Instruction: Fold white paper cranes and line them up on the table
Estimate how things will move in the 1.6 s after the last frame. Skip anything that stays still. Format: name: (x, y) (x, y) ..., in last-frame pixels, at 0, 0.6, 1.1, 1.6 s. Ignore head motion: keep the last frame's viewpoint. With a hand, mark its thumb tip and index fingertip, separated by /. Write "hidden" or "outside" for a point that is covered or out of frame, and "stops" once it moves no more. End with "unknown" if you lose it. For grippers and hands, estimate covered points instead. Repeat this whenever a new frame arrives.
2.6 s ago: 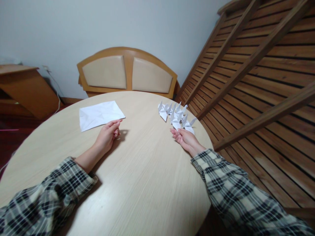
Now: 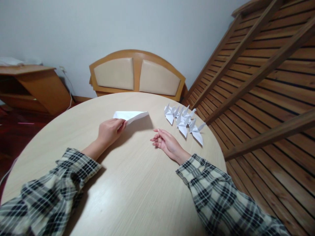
creased white paper sheet: (129, 116) (150, 132) (146, 135) (149, 131)
left hand: (126, 123)/(125, 126) (143, 150)/(148, 148) (124, 121)/(127, 119) (126, 121)/(129, 125)
right hand: (158, 129)/(155, 130) (165, 128)/(160, 127) (162, 137)/(160, 129) (165, 134)/(164, 127)

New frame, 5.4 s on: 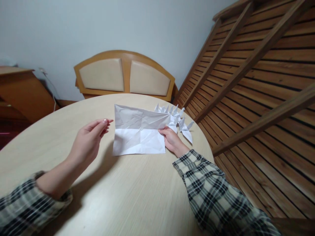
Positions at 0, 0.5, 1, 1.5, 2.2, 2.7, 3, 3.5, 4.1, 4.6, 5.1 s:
creased white paper sheet: (141, 130) (141, 131) (138, 137) (140, 139) (140, 141) (138, 158) (138, 154) (138, 135) (134, 136) (133, 138) (134, 145)
left hand: (107, 122)/(110, 123) (117, 125)/(119, 129) (118, 131)/(119, 130) (115, 127)/(115, 126) (120, 131)/(122, 128) (124, 135)/(127, 133) (121, 130)/(119, 128) (123, 131)/(122, 135) (129, 136)/(129, 136) (129, 137)/(128, 137) (130, 141)/(129, 144)
right hand: (157, 132)/(158, 128) (157, 133)/(158, 128) (156, 132)/(155, 128) (157, 131)/(155, 129) (163, 126)/(161, 130) (143, 145)/(140, 145) (145, 146)/(143, 142) (147, 134)/(149, 131) (141, 135)/(144, 132) (139, 137)/(140, 138) (137, 141)/(136, 140)

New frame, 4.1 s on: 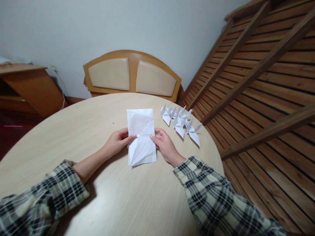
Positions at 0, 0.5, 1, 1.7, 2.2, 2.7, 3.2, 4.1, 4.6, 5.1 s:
creased white paper sheet: (142, 136) (140, 138) (141, 146) (139, 154) (140, 160) (138, 165) (135, 168) (150, 139) (152, 132) (148, 124)
left hand: (137, 136)/(137, 136) (137, 137)/(135, 137) (138, 142)/(136, 144) (137, 139)/(137, 140) (134, 135)/(132, 140) (137, 138)/(132, 143) (134, 133)/(129, 142) (140, 147)/(137, 149) (133, 134)/(131, 137) (114, 118)/(123, 126)
right hand: (149, 136)/(152, 133) (147, 138)/(147, 139) (145, 141)/(143, 141) (143, 146)/(141, 145) (144, 142)/(143, 148) (146, 139)/(143, 142) (146, 139)/(145, 144) (173, 123)/(167, 127) (176, 121)/(172, 127) (171, 124)/(172, 126)

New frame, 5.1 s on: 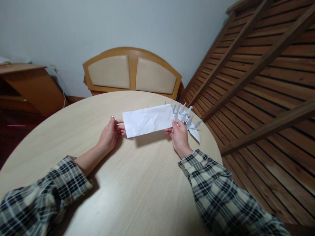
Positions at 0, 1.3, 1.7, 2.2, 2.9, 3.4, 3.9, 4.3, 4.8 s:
creased white paper sheet: (149, 121) (130, 121) (132, 123) (131, 120) (131, 118) (132, 120) (132, 117) (132, 117) (140, 126)
left hand: (115, 115)/(124, 123) (130, 126)/(130, 129) (132, 128)/(125, 139) (130, 126)/(127, 139) (131, 125)/(132, 141) (135, 133)/(131, 140) (134, 131)/(134, 140) (133, 130)/(134, 141) (138, 137)/(135, 149)
right hand: (171, 120)/(172, 122) (155, 134)/(161, 114) (155, 138)/(149, 131) (155, 135)/(150, 133) (155, 129)/(156, 132) (155, 129)/(157, 131) (154, 130)/(159, 131) (153, 131)/(156, 127) (150, 135)/(151, 133)

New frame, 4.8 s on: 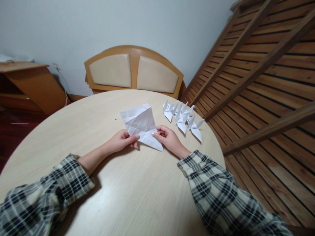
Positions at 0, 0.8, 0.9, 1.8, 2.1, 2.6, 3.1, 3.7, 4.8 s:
creased white paper sheet: (141, 125) (139, 124) (137, 121) (135, 119) (133, 117) (132, 116) (128, 120) (136, 113) (136, 119)
left hand: (140, 137)/(136, 148) (140, 136)/(136, 147) (138, 134)/(136, 144) (138, 132)/(138, 141) (137, 130)/(137, 139) (137, 131)/(136, 138) (140, 135)/(138, 139) (134, 126)/(133, 134) (132, 130)/(141, 119)
right hand: (151, 134)/(152, 132) (152, 134)/(153, 132) (151, 135)/(152, 133) (154, 130)/(155, 132) (157, 127)/(157, 131) (155, 129)/(157, 132) (153, 133)/(154, 135) (157, 127)/(159, 130) (154, 129)/(156, 133)

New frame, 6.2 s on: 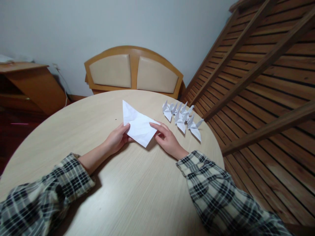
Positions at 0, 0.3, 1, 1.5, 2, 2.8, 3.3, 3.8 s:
left hand: (131, 125)/(135, 122) (131, 125)/(135, 122) (132, 126)/(136, 124) (135, 127)/(138, 124) (138, 132)/(139, 126) (138, 131)/(137, 127) (139, 130)/(139, 130) (138, 131)/(137, 133)
right hand: (157, 136)/(149, 124) (154, 137)/(148, 129) (153, 133)/(150, 132) (154, 130)/(154, 132) (154, 130)/(156, 132) (152, 133)/(155, 128) (149, 136)/(151, 134) (148, 138)/(152, 138)

